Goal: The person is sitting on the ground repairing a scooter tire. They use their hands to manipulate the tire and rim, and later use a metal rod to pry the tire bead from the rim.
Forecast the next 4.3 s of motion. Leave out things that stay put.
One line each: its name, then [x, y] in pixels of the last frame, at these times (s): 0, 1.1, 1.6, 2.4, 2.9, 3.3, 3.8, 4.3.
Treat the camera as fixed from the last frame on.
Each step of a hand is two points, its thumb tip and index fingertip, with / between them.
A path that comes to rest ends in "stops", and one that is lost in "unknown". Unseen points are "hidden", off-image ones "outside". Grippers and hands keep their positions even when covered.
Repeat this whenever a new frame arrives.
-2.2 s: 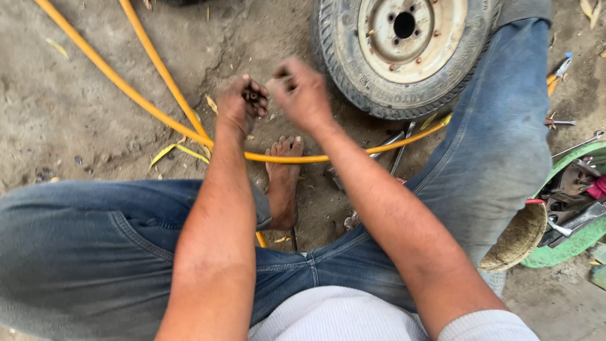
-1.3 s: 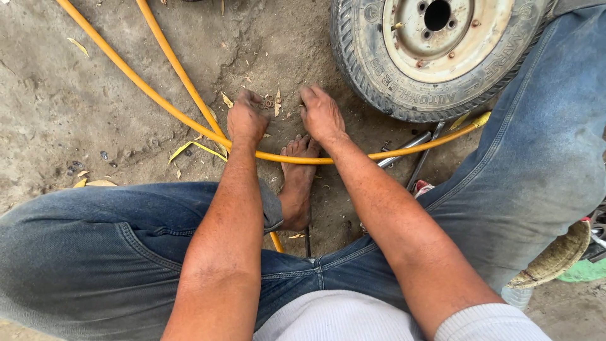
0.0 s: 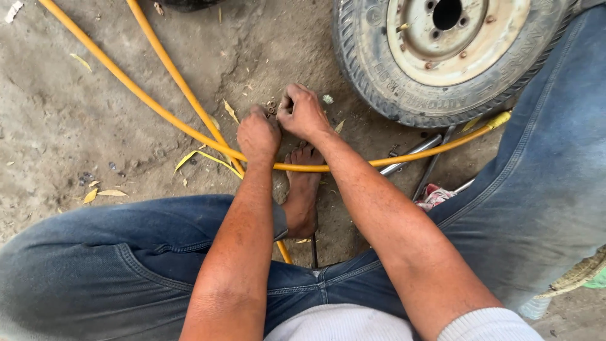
handful of small metal nuts: [271, 110] [252, 113] [266, 105] [294, 90] [568, 164] [589, 137] outside [526, 133]
left hand: [272, 115]/[264, 115] [260, 113]/[260, 112] [263, 114]/[259, 114] [302, 88]/[293, 87] [326, 172]/[320, 163] [348, 148]/[336, 136] [364, 147]/[351, 138] [420, 85]/[433, 58]
right hand: [284, 107]/[287, 99] [289, 103]/[285, 103] [289, 102]/[292, 98] [301, 65]/[293, 77] outside/[599, 145] outside outside [553, 104]/[551, 92]

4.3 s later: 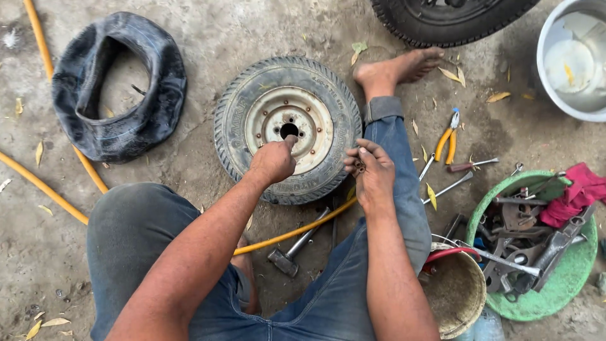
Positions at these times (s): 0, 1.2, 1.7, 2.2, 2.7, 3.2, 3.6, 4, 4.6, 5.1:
handful of small metal nuts: [359, 168] hidden [247, 176] [248, 179] [253, 181] [258, 183] [257, 186] stops
left hand: [285, 156]/[291, 139] [264, 154]/[265, 148] [247, 160]/[256, 163] [247, 159]/[256, 162] [257, 158]/[264, 164] [260, 162]/[269, 165] stops
right hand: [361, 146]/[359, 139] [306, 156]/[308, 160] [268, 163]/[271, 161] [269, 170]/[267, 162] [274, 174]/[272, 166] [279, 177]/[277, 171] [286, 178]/[281, 174] [281, 178]/[279, 175] [279, 181]/[280, 171] [278, 184]/[282, 171]

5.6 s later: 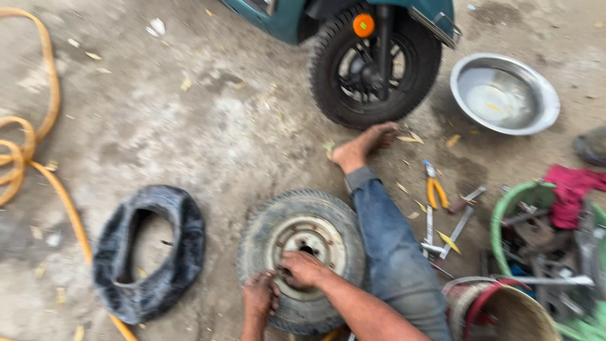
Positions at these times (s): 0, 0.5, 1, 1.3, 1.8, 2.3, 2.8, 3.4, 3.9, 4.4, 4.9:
left hand: [268, 275]/[276, 274] [269, 290]/[276, 279] [260, 275]/[272, 285] [258, 272]/[272, 286] [254, 275]/[269, 287] [254, 275]/[270, 285] [256, 274]/[270, 285] [257, 274]/[271, 285] [257, 275]/[269, 287] [265, 274]/[277, 285] [269, 280]/[282, 291]
right hand: [289, 282]/[285, 271] [285, 278]/[288, 264] [282, 276]/[281, 272] [277, 269]/[279, 267] [266, 290]/[267, 284] [279, 275]/[279, 272] [281, 278]/[276, 272] [280, 278]/[278, 270] [280, 279]/[280, 273] [282, 278]/[279, 269] [307, 275]/[300, 269]

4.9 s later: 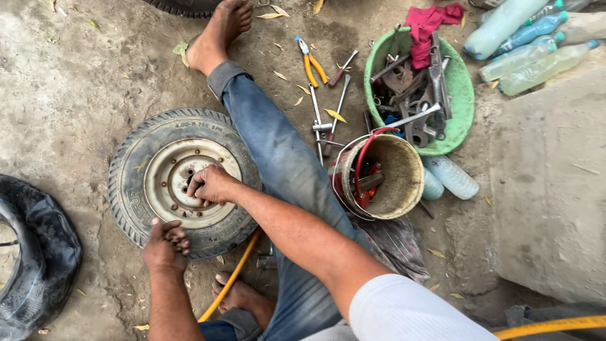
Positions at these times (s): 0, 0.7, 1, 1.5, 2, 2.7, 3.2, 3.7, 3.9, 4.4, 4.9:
left hand: [160, 222]/[180, 225] [168, 220]/[180, 229] [181, 230]/[192, 238] [184, 222]/[194, 226] [176, 225]/[184, 215] [172, 211]/[181, 207] [173, 219]/[181, 216] [172, 220]/[180, 216] [171, 220]/[179, 217] stops
right hand: [203, 199]/[193, 197] [187, 215]/[188, 211] [198, 214]/[196, 213] [192, 220]/[190, 214] [187, 231]/[186, 226] [181, 215]/[183, 209] [200, 212]/[186, 209] [192, 215]/[186, 206] [190, 215]/[194, 209] [188, 215]/[188, 208] [186, 214]/[186, 209]

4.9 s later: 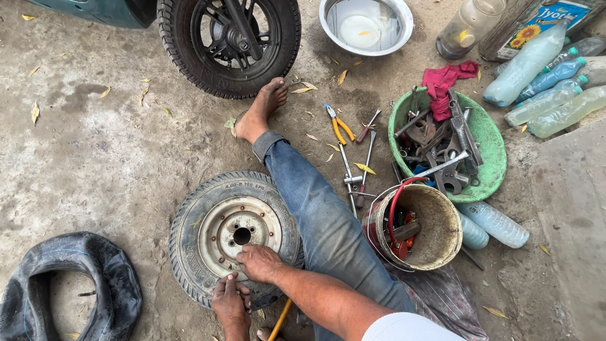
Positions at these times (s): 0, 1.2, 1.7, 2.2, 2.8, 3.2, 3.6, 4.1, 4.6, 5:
handful of small metal nuts: [241, 296] hidden [242, 305] [238, 305] [239, 302] [237, 302] [245, 292] [253, 281] [248, 284] [244, 286]
left hand: [230, 277]/[237, 275] [231, 288]/[238, 286] [230, 284]/[237, 283] [228, 284]/[234, 282] [227, 280]/[234, 279] [227, 282]/[233, 280] [225, 275]/[231, 271] [252, 270]/[256, 261] [240, 263]/[245, 262] [237, 260]/[243, 260]
right hand: [243, 269]/[243, 264] [244, 280]/[245, 274] [244, 278]/[244, 271] [241, 278]/[241, 273] [241, 276]/[241, 268] [241, 277]/[240, 270] [235, 239]/[233, 242] [258, 240]/[254, 241] [260, 225]/[259, 225] [264, 243]/[264, 243]

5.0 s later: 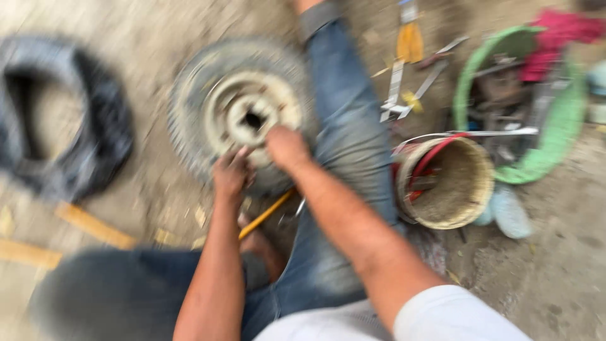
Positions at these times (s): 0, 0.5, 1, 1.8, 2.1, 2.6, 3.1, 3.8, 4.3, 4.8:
left hand: [242, 149]/[250, 150] [239, 160]/[244, 155] stops
right hand: [275, 140]/[274, 140] [270, 152]/[270, 153] [244, 165]/[239, 159] [267, 154]/[266, 154] [266, 154]/[264, 155] [267, 153]/[268, 153] stops

